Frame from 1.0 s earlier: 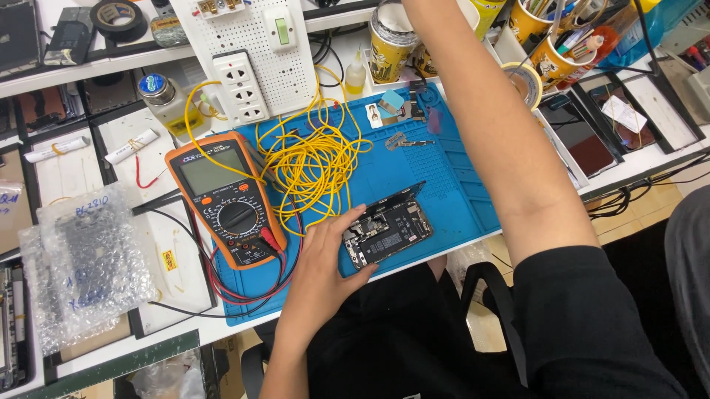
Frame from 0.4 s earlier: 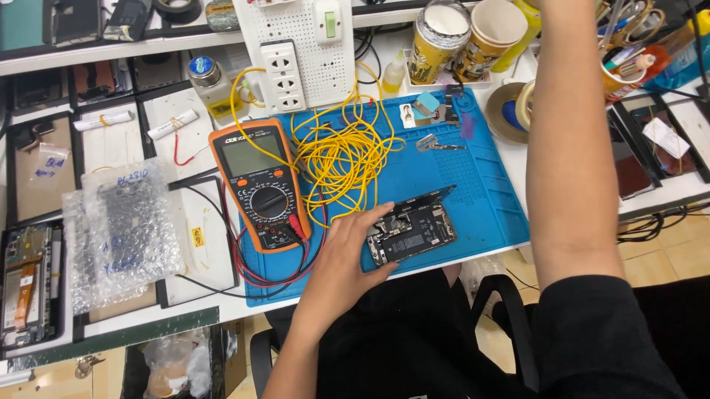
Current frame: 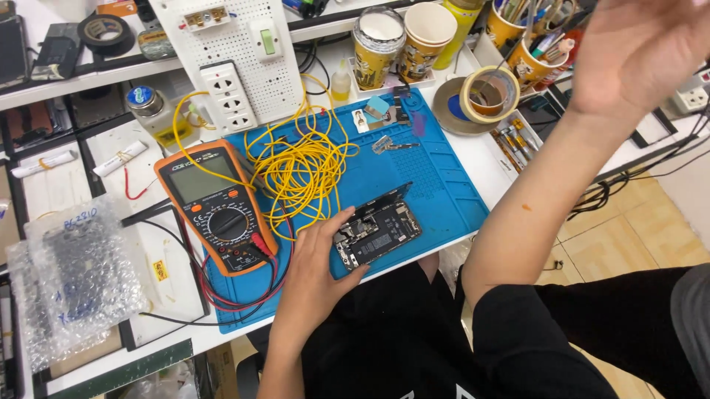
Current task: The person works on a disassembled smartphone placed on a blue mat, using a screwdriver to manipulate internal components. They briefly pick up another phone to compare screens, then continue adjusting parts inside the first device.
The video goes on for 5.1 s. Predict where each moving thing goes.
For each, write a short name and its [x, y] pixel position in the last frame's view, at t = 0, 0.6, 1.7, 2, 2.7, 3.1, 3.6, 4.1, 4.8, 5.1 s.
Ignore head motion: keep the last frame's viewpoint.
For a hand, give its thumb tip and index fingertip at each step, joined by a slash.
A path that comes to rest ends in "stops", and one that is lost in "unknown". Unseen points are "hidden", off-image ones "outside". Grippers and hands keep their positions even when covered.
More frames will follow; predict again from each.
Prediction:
right hand: [657, 17]/[626, 17] outside unknown

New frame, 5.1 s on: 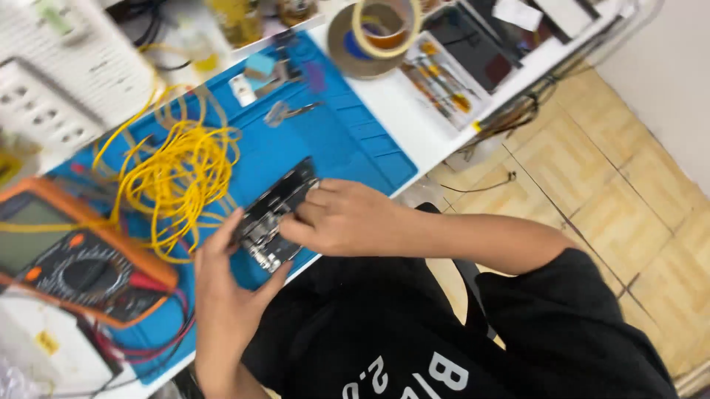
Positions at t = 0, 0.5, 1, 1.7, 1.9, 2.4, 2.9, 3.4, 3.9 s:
opened black smartphone: [280, 222] [263, 233] [260, 222] stops
left hand: [287, 262]/[236, 211] [271, 267]/[221, 219] [276, 260]/[222, 211] [271, 254]/[216, 205] [273, 257]/[214, 204] [275, 258]/[213, 204] stops
right hand: [291, 213]/[301, 222] [369, 230]/[368, 220] [333, 225]/[324, 213] [258, 200]/[273, 210] [267, 184]/[276, 206] [262, 195]/[276, 210] [263, 197]/[277, 208] [266, 193]/[284, 208] [270, 204]/[280, 208]

